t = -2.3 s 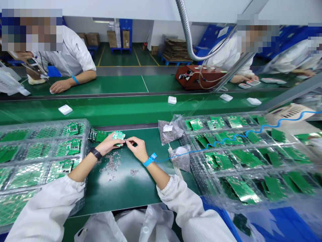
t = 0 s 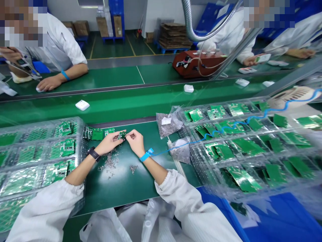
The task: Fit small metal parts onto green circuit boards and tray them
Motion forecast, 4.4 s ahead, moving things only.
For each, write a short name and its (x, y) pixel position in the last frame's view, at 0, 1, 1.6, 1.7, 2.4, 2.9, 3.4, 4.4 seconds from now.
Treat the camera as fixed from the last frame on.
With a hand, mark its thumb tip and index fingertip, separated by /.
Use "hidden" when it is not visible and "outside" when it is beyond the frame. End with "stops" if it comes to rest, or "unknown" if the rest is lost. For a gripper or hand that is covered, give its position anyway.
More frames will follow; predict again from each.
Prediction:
green circuit board: (122, 135) (120, 133) (121, 135) (121, 135) (119, 141) (120, 144) stops
left hand: (126, 139)/(128, 131) (124, 136)/(124, 131) (124, 138)/(125, 134) (124, 139)/(125, 134) (124, 139)/(124, 137) (126, 138)/(125, 139) (126, 138)/(125, 139) (127, 139)/(126, 141)
right hand: (127, 135)/(127, 137) (130, 145)/(130, 146) (141, 163)/(140, 165) (140, 158)/(141, 159) (126, 138)/(125, 137) (127, 139)/(125, 139) (128, 139)/(124, 140) (126, 143)/(124, 142)

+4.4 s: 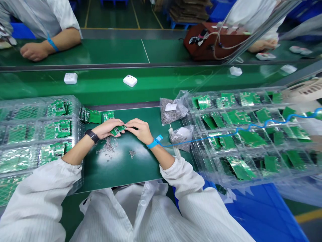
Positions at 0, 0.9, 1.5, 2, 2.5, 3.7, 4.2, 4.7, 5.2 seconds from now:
green circuit board: (118, 129) (117, 124) (117, 120) (119, 121) (132, 114) (138, 115) stops
green circuit board: (108, 116) (108, 116) (108, 116) (108, 116) (110, 115) (114, 119) (113, 118) (117, 122) (116, 121)
left hand: (126, 123)/(125, 126) (122, 117)/(121, 118) (120, 114)/(117, 114) (122, 116)/(120, 117) (115, 114)/(114, 109) (115, 124)/(120, 112) (118, 123)/(122, 114) (122, 129)/(127, 121) (125, 126)/(126, 120)
right hand: (126, 128)/(124, 127) (124, 128)/(122, 122) (118, 136)/(118, 136) (119, 129)/(119, 134) (132, 119)/(130, 123) (121, 132)/(122, 134) (121, 129)/(123, 131) (122, 127)/(124, 129) (123, 125)/(126, 126)

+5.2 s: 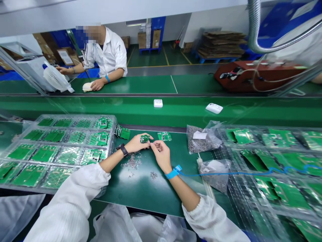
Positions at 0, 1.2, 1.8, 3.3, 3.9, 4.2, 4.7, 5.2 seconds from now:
green circuit board: (145, 138) (144, 138) (146, 139) (150, 141) (151, 145) (148, 144) (142, 135) (143, 133)
left hand: (152, 145)/(153, 139) (151, 142)/(152, 139) (150, 142)/(150, 138) (152, 146)/(156, 139) (152, 149)/(157, 142) (149, 146)/(157, 141) (148, 135)/(147, 138) (149, 135)/(145, 136)
right hand: (150, 143)/(152, 145) (149, 143)/(150, 147) (151, 143)/(151, 147) (155, 142)/(155, 146) (154, 144)/(156, 149) (152, 145)/(154, 147) (149, 148)/(148, 147) (151, 170)/(151, 166)

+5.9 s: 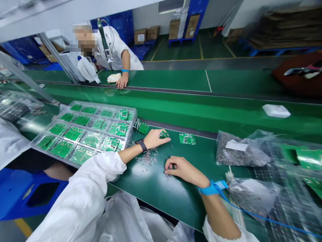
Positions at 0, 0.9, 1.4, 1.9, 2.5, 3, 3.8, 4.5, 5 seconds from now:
left hand: (170, 138)/(168, 138) (170, 140)/(168, 139) (170, 141)/(168, 139) (170, 142)/(167, 140) (170, 142)/(167, 141) (171, 144)/(169, 136) (172, 143)/(170, 138) (174, 144)/(173, 137) (173, 140)/(171, 132)
right hand: (165, 171)/(166, 171) (163, 162)/(163, 163) (165, 155)/(164, 158) (168, 155)/(166, 157) (167, 146)/(168, 145) (166, 144)/(169, 144) (172, 141)/(173, 140) (173, 140)/(174, 140) (174, 140)/(175, 138)

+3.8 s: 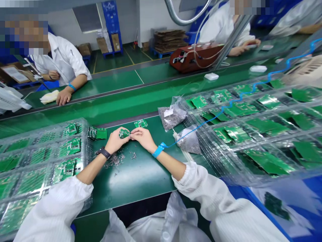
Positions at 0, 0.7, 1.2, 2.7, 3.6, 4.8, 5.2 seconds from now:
green circuit board: (124, 133) (125, 134) (123, 132) (126, 136) (126, 138) (128, 128) (139, 124)
left hand: (131, 136)/(129, 133) (133, 136)/(130, 131) (130, 133)/(126, 127) (131, 136)/(129, 136) (130, 136)/(128, 138) (124, 127)/(124, 125) (110, 137)/(111, 129)
right hand: (130, 135)/(131, 133) (130, 133)/(132, 132) (130, 133)/(131, 130) (131, 134)/(131, 136) (130, 134)/(131, 137) (131, 127)/(135, 132) (139, 124)/(140, 127)

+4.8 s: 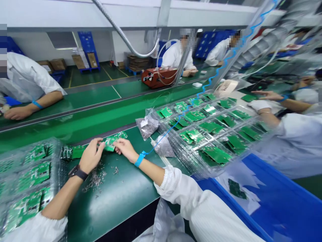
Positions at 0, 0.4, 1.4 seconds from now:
green circuit board: (109, 143) (120, 138) (128, 142)
green circuit board: (78, 153) (81, 151) (91, 147)
left hand: (105, 143)/(104, 141) (90, 155)/(91, 147) (101, 144)/(96, 145)
right hand: (112, 142)/(117, 146) (120, 138)/(121, 141) (114, 151)/(114, 151)

